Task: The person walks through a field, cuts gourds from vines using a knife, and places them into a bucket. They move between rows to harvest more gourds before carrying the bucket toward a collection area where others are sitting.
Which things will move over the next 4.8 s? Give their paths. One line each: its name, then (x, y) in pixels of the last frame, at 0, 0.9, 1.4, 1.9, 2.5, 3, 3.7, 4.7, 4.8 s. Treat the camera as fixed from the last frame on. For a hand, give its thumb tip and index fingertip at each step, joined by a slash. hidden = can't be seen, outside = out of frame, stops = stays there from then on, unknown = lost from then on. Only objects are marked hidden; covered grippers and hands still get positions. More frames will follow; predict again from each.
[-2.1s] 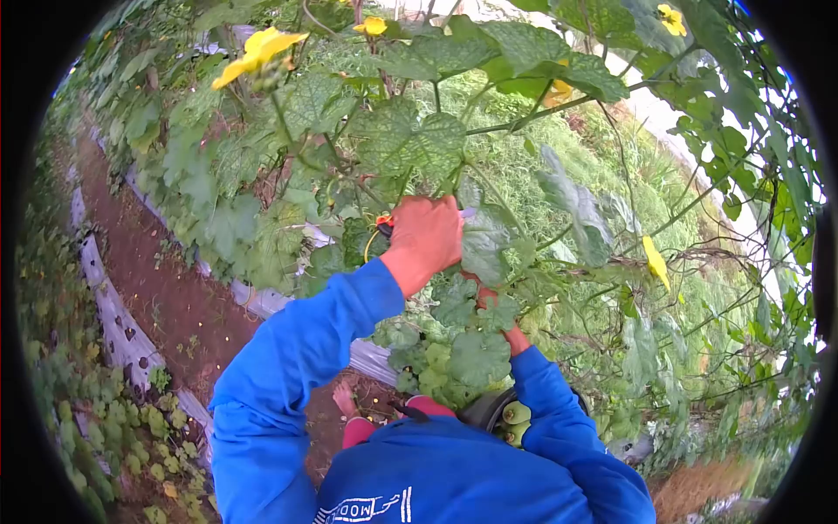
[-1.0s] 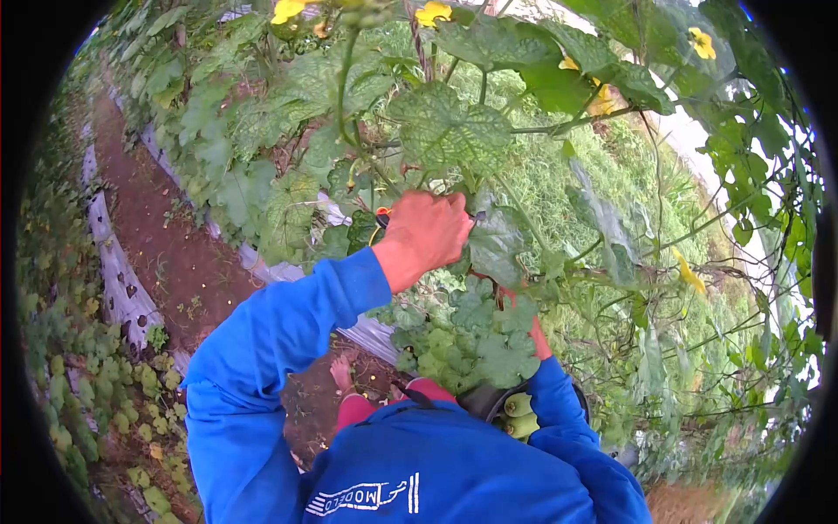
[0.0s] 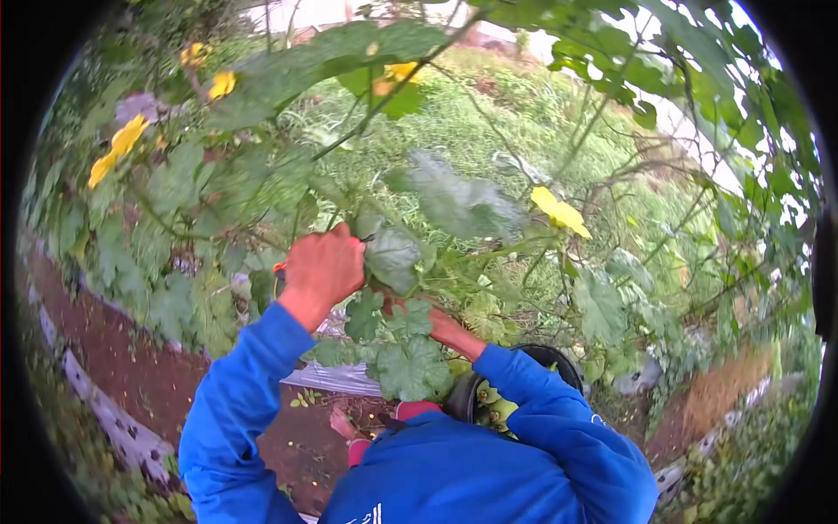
red-handled knife: (356, 244) (350, 249) (323, 228) (275, 301) (233, 436) (250, 486) (247, 509) (144, 446) (133, 441)
black bucket: (511, 393) (511, 393) (511, 393) (511, 393) (511, 393) (511, 393) (327, 403) (213, 373) (198, 370)
light green gourd: hidden hidden (431, 347) (408, 355) (336, 358) (279, 354) (300, 370) (209, 381) (194, 380)
left hand: (354, 249)/(335, 246) (355, 252)/(331, 255) (321, 228)/(301, 233) (286, 298)/(293, 299) (233, 427)/(248, 429) (245, 480)/(253, 484) (247, 505)/(250, 505) (142, 438)/(151, 444) (130, 432)/(139, 439)
right hand: (413, 321)/(403, 310) (391, 319)/(388, 308) (415, 319)/(419, 323) (361, 337)/(371, 362) (255, 406)/(274, 426) (192, 458)/(207, 453) (204, 490)/(214, 457) (118, 401)/(132, 388) (107, 398)/(120, 386)

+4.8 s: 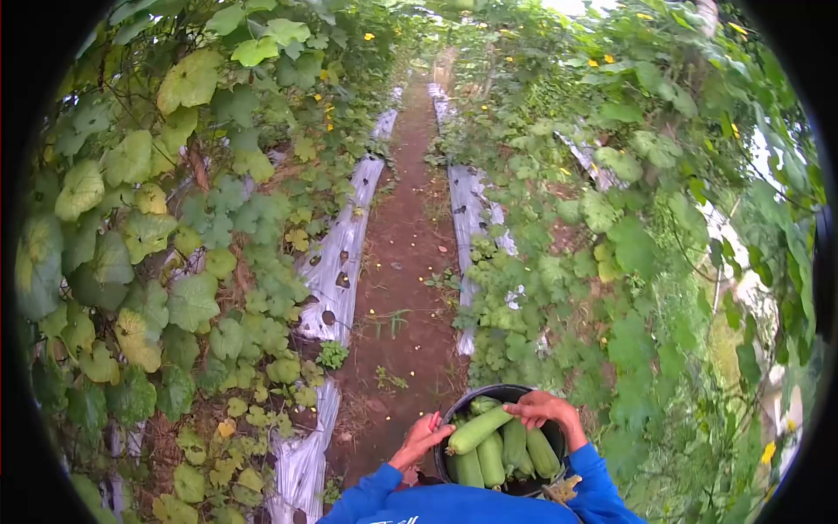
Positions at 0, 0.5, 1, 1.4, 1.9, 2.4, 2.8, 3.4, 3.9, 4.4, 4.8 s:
red-handled knife: (433, 423) (419, 330) (397, 266) (394, 240) (389, 210) (407, 150) (429, 141) (448, 119) (464, 97) (469, 89) (473, 82)
black bucket: (501, 443) (478, 354) (478, 281) (480, 236) (478, 205) (477, 172) (483, 158) (488, 128) stops
light green gourd: (479, 428) (459, 348) (462, 284) (468, 241) (464, 213) (472, 180) (482, 165) (489, 141) stops
left hand: (452, 427)/(438, 430) (430, 324)/(421, 335) (404, 252)/(406, 261) (396, 229)/(398, 238) (390, 202)/(390, 208) (409, 147)/(409, 153) (432, 140)/(431, 143) (449, 116)/(451, 120) (465, 94)/(467, 98) (468, 88)/(470, 92) (472, 80)/(473, 85)
right hand: (508, 407)/(523, 420) (474, 297)/(475, 308) (461, 223)/(466, 235) (471, 187)/(472, 196) (467, 163)/(468, 171) (472, 138)/(473, 143) (482, 128)/(482, 133) (488, 85)/(489, 87) (533, 55)/(535, 56) (553, 68)/(555, 57) (551, 63)/(552, 59)

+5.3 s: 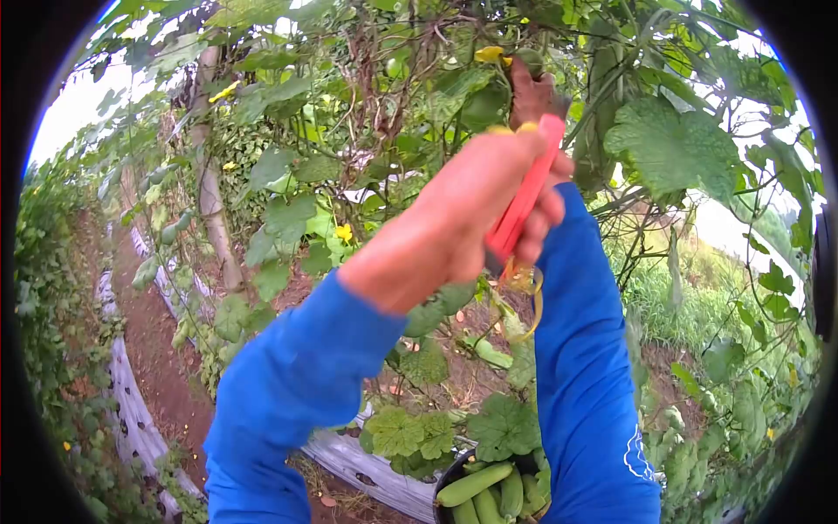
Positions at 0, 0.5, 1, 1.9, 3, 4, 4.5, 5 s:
red-handled knife: (528, 186) (535, 93) (549, 93) (302, 343) (478, 73) (469, 376) (441, 453) (420, 447)
curved green gourd: (526, 65) hidden hidden (534, 98) (607, 70) (617, 517) outside outside
left hand: (542, 141)/(554, 178) (537, 68)/(555, 83) (561, 68)/(570, 82) (282, 329)/(312, 338) (496, 81)/(476, 111) (478, 387)/(487, 385) (442, 467)/(452, 470) (421, 460)/(434, 465)
right hand: (515, 60)/(517, 62) (520, 72)/(518, 79) (509, 79)/(508, 90) (544, 16)/(539, 25) outside/(644, 0) (628, 473)/(616, 453) outside outside

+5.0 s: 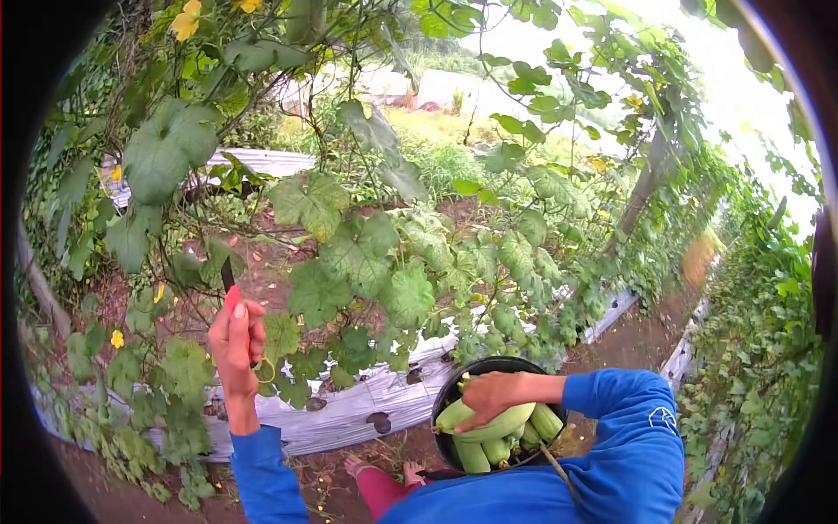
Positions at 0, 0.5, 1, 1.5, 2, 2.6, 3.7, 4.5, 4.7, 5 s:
red-handled knife: (232, 296) (162, 164) outside outside hidden hidden hidden (274, 56) (264, 64) (291, 133)
curved green gourd: (501, 422) (364, 332) stops
large green gourd: (305, 18) (305, 18) (305, 18) outside outside (310, 7) (306, 47) (302, 70) (300, 84) (349, 136)
left hand: (238, 306)/(256, 312) (164, 172)/(180, 184) outside outside outside outside (155, 90)/(160, 85) (297, 52)/(273, 46) (282, 66)/(268, 60) (320, 142)/(306, 121)
right hand: (461, 433)/(482, 405) (292, 120)/(292, 122) outside outside outside outside (311, 4)/(299, 15) (313, 14)/(296, 24) (307, 15)/(315, 17) (350, 105)/(365, 105)

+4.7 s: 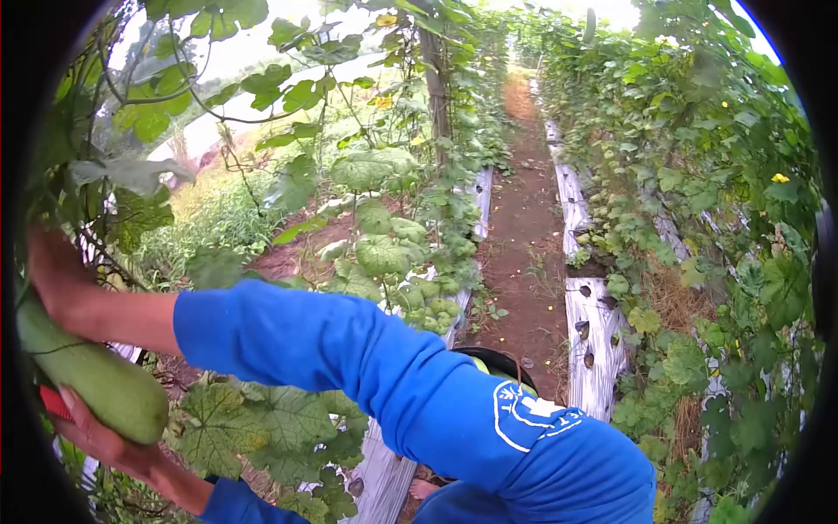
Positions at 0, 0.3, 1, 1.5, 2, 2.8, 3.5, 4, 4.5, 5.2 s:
red-handled knife: (55, 402) (139, 438) (426, 384) (476, 379) (498, 396) (517, 501) outside outside hidden hidden
black bucket: (487, 377) (487, 377) (487, 377) (487, 377) (487, 377) (487, 377) (487, 377) outside hidden hidden
large green gourd: (86, 367) (165, 376) (470, 277) (519, 343) (552, 445) outside outside hidden hidden hidden
left hand: (63, 395)/(50, 380) (162, 417)/(130, 402) (431, 382)/(433, 387) (481, 378)/(485, 388) (499, 383)/(503, 395) (530, 487)/(522, 501) outside outside unknown

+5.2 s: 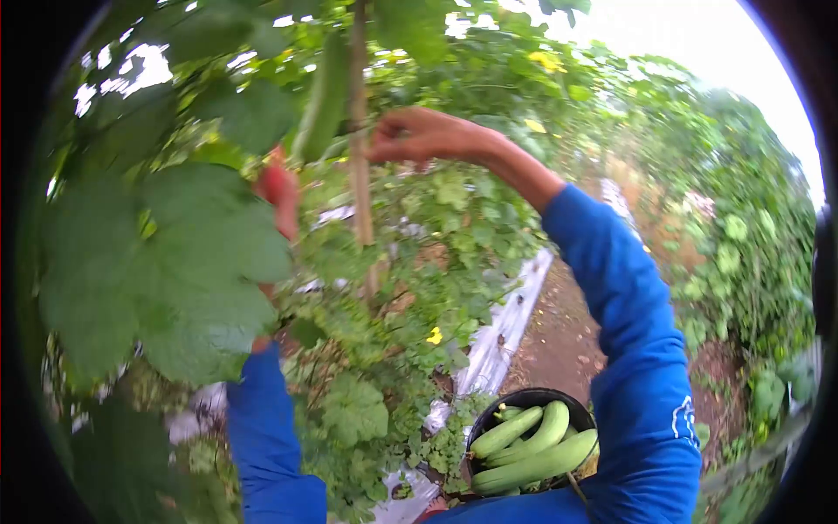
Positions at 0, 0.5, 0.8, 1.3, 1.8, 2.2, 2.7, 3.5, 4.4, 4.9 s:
red-handled knife: (274, 173) (287, 117) (301, 105) (327, 64) hidden hidden hidden (459, 383) (299, 130) outside
long light green gourd: (322, 98) (322, 98) (322, 98) (368, 96) (376, 102) (401, 139) (558, 332) (581, 414) (566, 350) (566, 350)
left hand: (278, 183)/(278, 175) (301, 106)/(292, 108) (310, 106)/(309, 115) (336, 67)/(340, 83) (291, 47)/(309, 30) (258, 72)/(246, 64) (288, 229)/(290, 210) (467, 383)/(464, 390) (315, 138)/(317, 155) outside
right hand: (371, 161)/(386, 159) (356, 96)/(367, 112) (368, 81)/(366, 103) (364, 82)/(355, 106) (383, 87)/(365, 100) (418, 117)/(396, 134) (578, 346)/(560, 339) (599, 425)/(595, 399) (475, 200)/(460, 179) outside

